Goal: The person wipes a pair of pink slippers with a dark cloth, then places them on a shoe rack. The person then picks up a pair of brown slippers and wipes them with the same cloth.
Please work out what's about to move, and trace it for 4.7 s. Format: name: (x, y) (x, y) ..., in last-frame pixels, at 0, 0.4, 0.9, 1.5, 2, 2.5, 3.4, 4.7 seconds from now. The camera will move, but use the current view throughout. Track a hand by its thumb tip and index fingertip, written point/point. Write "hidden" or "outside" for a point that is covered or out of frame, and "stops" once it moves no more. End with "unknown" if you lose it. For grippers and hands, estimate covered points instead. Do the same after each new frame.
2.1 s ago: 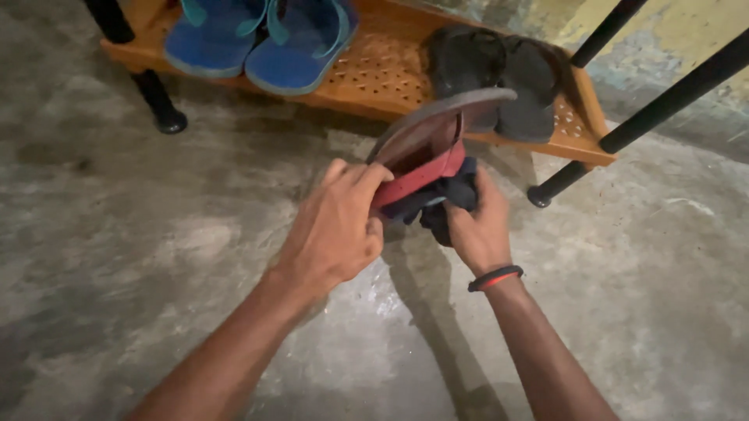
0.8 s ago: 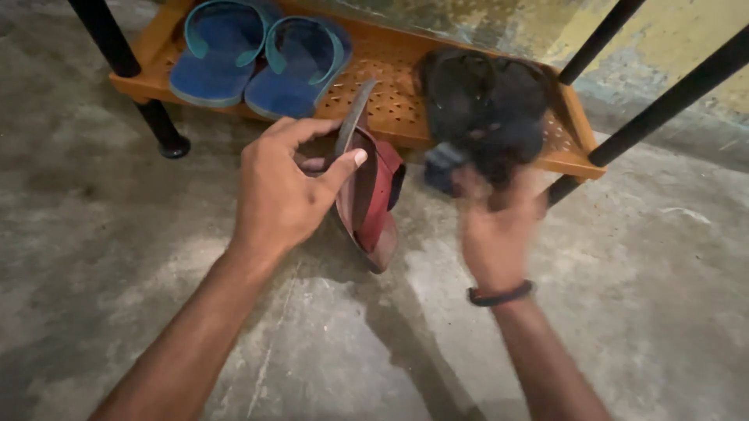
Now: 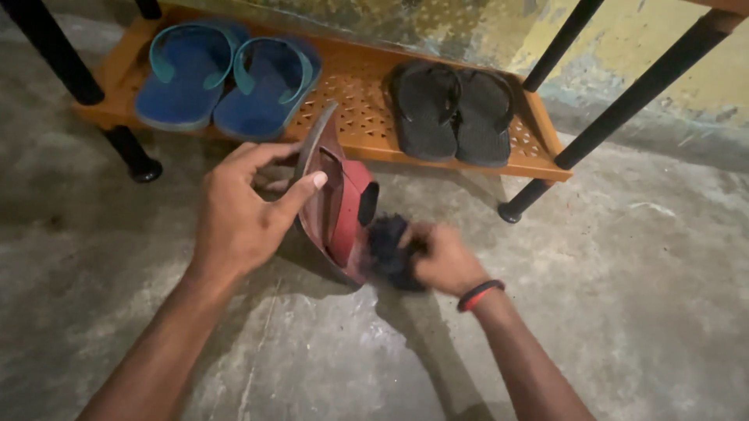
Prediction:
pink slipper with red strap: (336, 199) (337, 175) (333, 198) (322, 199) (320, 202) (327, 203) (369, 199) (349, 203)
dark cloth: (394, 251) (365, 227) (496, 154) (461, 135) (392, 229) (406, 220) (458, 163) (397, 235)
left hand: (321, 176)/(303, 146) (326, 186)/(307, 152) (316, 182)/(297, 148) (316, 180)/(303, 150) (303, 180)/(288, 150) (310, 182)/(300, 150) (329, 176)/(324, 148) (319, 178)/(320, 149)
right hand: (416, 255)/(403, 243) (382, 251)/(384, 222) (516, 157)/(543, 135) (427, 203)/(477, 136) (389, 243)/(412, 235) (398, 260)/(408, 239) (476, 185)/(482, 155) (420, 217)/(414, 195)

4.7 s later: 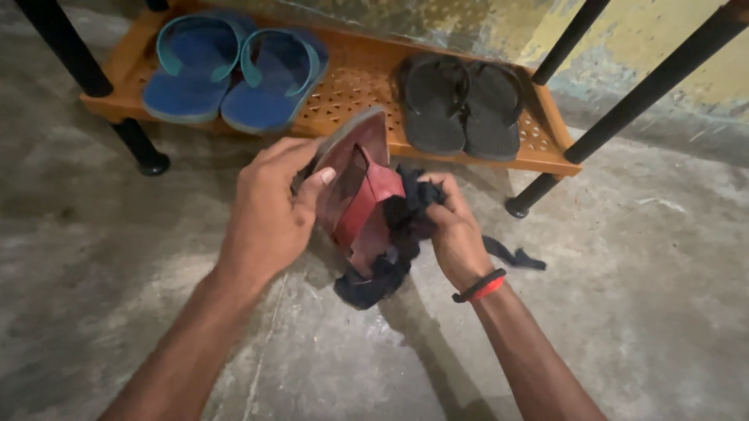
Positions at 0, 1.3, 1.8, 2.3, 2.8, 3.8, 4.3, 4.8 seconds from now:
pink slipper with red strap: (357, 193) (314, 249) (301, 254) (301, 254) (301, 254) (301, 254) (312, 274) (338, 260)
dark cloth: (404, 228) (423, 237) (480, 221) (484, 228) (393, 232) (366, 226) (388, 228) (500, 141)
left hand: (326, 170)/(327, 140) (299, 233)/(281, 218) (365, 264)/(340, 202) (412, 292)/(419, 283) (343, 215)/(342, 189) (339, 193)/(338, 150) (322, 236)/(308, 226) (315, 239)/(310, 228)
right hand: (427, 211)/(421, 188) (454, 195)/(462, 181) (563, 135)/(520, 128) (545, 149)/(515, 152) (463, 187)/(450, 184) (400, 251)/(392, 235) (402, 233)/(394, 218) (486, 182)/(499, 151)

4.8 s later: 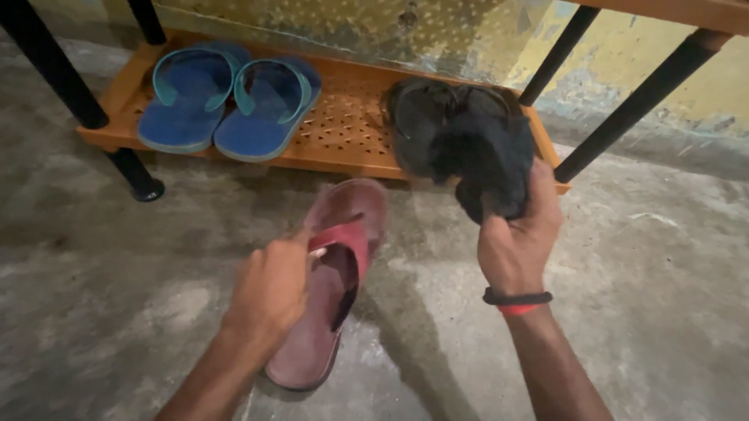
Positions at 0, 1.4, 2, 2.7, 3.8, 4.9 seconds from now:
pink slipper with red strap: (330, 281) (310, 217) (409, 56) outside outside outside
dark cloth: (486, 161) (385, 269) (455, 150) outside outside outside
left hand: (307, 259)/(303, 247) (315, 235)/(300, 229) (336, 60)/(322, 22) outside outside outside
right hand: (473, 201)/(485, 172) (407, 280)/(400, 262) (414, 154)/(409, 159) outside outside outside

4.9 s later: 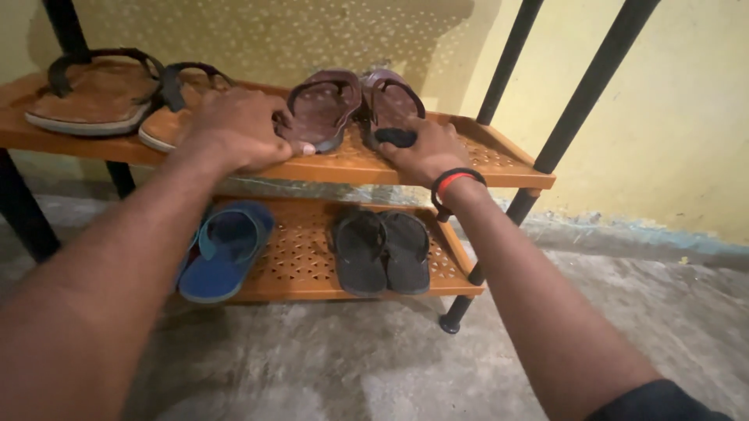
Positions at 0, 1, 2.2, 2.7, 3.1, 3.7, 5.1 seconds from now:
dark cloth: (396, 138) (392, 136) (401, 135) (423, 300) (376, 346) (344, 344) (330, 404)
brown slipper with black strap: (181, 111) (222, 106) (218, 107) (197, 89) (181, 89) (269, 300) (271, 357)
left hand: (309, 155)/(285, 124) (246, 90)/(243, 60) (196, 90)/(165, 84) (155, 66)/(122, 40) (127, 54)/(98, 23) (224, 316)/(208, 305) (296, 373)/(289, 358)
right hand: (382, 148)/(399, 124) (383, 143)/(408, 120) (390, 144)/(409, 122) (431, 283)/(417, 269) (383, 316)/(368, 318) (349, 335)/(345, 302) (361, 405)/(340, 379)

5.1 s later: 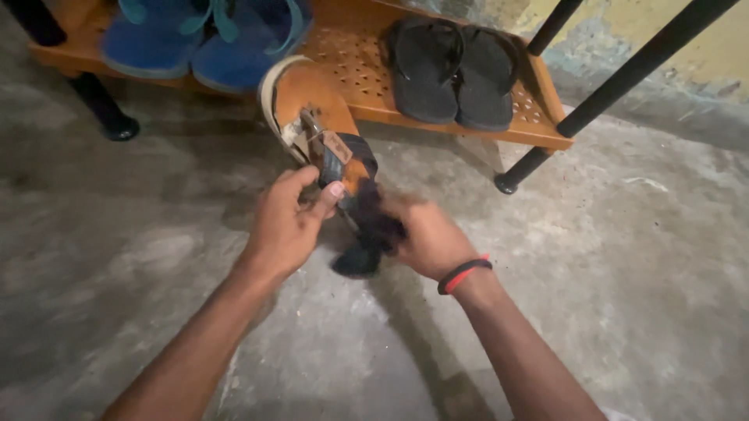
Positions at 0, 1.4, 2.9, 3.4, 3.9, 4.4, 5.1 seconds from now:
dark cloth: (370, 228) (426, 140) (383, 172) (392, 163) (367, 174) (367, 193) (386, 166)
brown slipper with black strap: (322, 140) (323, 133) (317, 132) (316, 131) stops
left hand: (339, 187)/(330, 173) (331, 186)/(317, 186) (322, 186)/(312, 186) (321, 184)/(314, 184) (323, 184)/(315, 182) (322, 185)/(316, 182) (317, 183)/(310, 183)
right hand: (403, 236)/(384, 205) (411, 182)/(424, 160) (399, 210)/(391, 167) (405, 205)/(407, 163) (394, 228)/(388, 182) (397, 232)/(384, 199) (408, 206)/(400, 162)

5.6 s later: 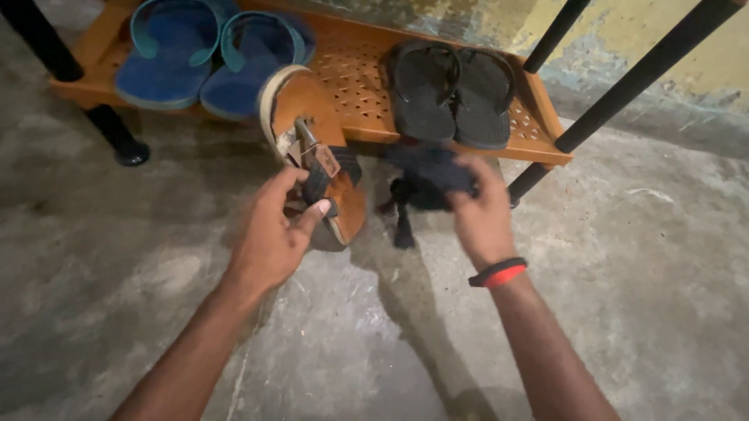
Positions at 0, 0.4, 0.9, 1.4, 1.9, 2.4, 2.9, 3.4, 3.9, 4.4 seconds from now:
dark cloth: (427, 181) (404, 211) (397, 167) (397, 196) (395, 222) (376, 213) (388, 239) (440, 202) (422, 168) (400, 179)
brown slipper with black strap: (312, 154) (349, 189) (351, 196) (347, 186) (346, 187) (343, 188) (331, 193) (294, 226) (303, 208) (311, 192)
left hand: (329, 199)/(315, 178) (337, 206)/(323, 187) (336, 207)/(323, 190) (333, 204)/(320, 189) (331, 202)/(319, 188) (328, 204)/(316, 188) (290, 213)/(303, 169) (311, 257)/(293, 205) (311, 237)/(321, 207) (307, 224)/(327, 200)
right hand: (453, 192)/(453, 163) (425, 241)/(423, 228) (401, 228)/(403, 199) (412, 229)/(418, 220) (408, 223)/(428, 233) (383, 234)/(398, 236) (393, 277)/(394, 224) (457, 188)/(464, 165) (442, 207)/(427, 156) (433, 214)/(421, 175)

